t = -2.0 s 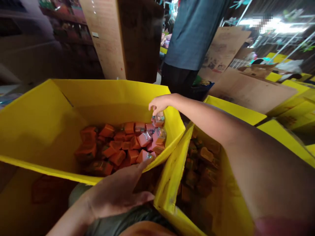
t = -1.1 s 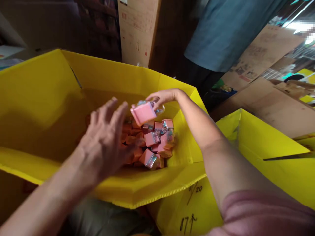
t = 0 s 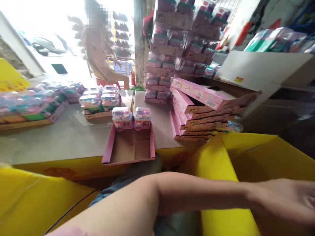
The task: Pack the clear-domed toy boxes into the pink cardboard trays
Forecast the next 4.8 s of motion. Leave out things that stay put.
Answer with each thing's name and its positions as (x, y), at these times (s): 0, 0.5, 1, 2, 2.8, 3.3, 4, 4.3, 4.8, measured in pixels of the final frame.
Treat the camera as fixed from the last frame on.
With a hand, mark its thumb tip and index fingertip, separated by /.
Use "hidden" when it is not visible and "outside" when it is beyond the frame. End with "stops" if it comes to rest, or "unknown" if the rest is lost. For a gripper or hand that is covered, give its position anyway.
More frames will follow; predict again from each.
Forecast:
pink toy box with clear dome: (179, 159) (84, 107) (94, 121) (91, 123) (87, 110) (149, 127) (142, 127) (145, 124) (144, 128)
pink toy box with clear dome: hidden hidden (125, 133) (116, 131) (112, 130) (112, 130) (112, 130) (117, 134) (117, 136)
left hand: outside (73, 111)/(74, 104) (99, 130)/(78, 119) (113, 142)/(117, 135) (79, 112)/(77, 108) (130, 119)/(142, 122) (132, 132)/(135, 126) (132, 133)/(135, 126) (129, 134)/(132, 129)

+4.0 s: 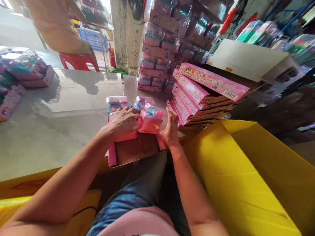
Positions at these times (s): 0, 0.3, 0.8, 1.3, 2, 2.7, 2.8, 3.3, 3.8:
left hand: (139, 125)/(139, 118) (138, 126)/(140, 118) (136, 128)/(137, 122) (135, 128)/(138, 118) (142, 109)/(144, 99) (147, 101)/(144, 94) (147, 100)/(144, 93) (147, 97)/(146, 99) (85, 83)/(77, 82)
right hand: (153, 125)/(161, 110) (145, 132)/(137, 125) (143, 138)/(136, 135) (142, 137)/(138, 133) (166, 112)/(163, 108) (159, 113)/(160, 110) (156, 113)/(159, 109) (125, 124)/(130, 111) (68, 134)/(74, 115)

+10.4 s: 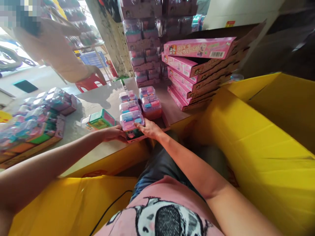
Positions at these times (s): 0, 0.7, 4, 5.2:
green toy box with clear dome: (99, 121) (95, 123) (149, 114) (144, 110)
pink cardboard tray: (143, 130) (138, 126) (145, 130) (143, 128)
left hand: (129, 138)/(132, 136) (96, 127)/(100, 114) (151, 118)/(150, 102) (137, 127)/(138, 110)
right hand: (133, 124)/(139, 123) (143, 127)/(145, 118) (166, 123)/(162, 123) (140, 118)/(143, 104)

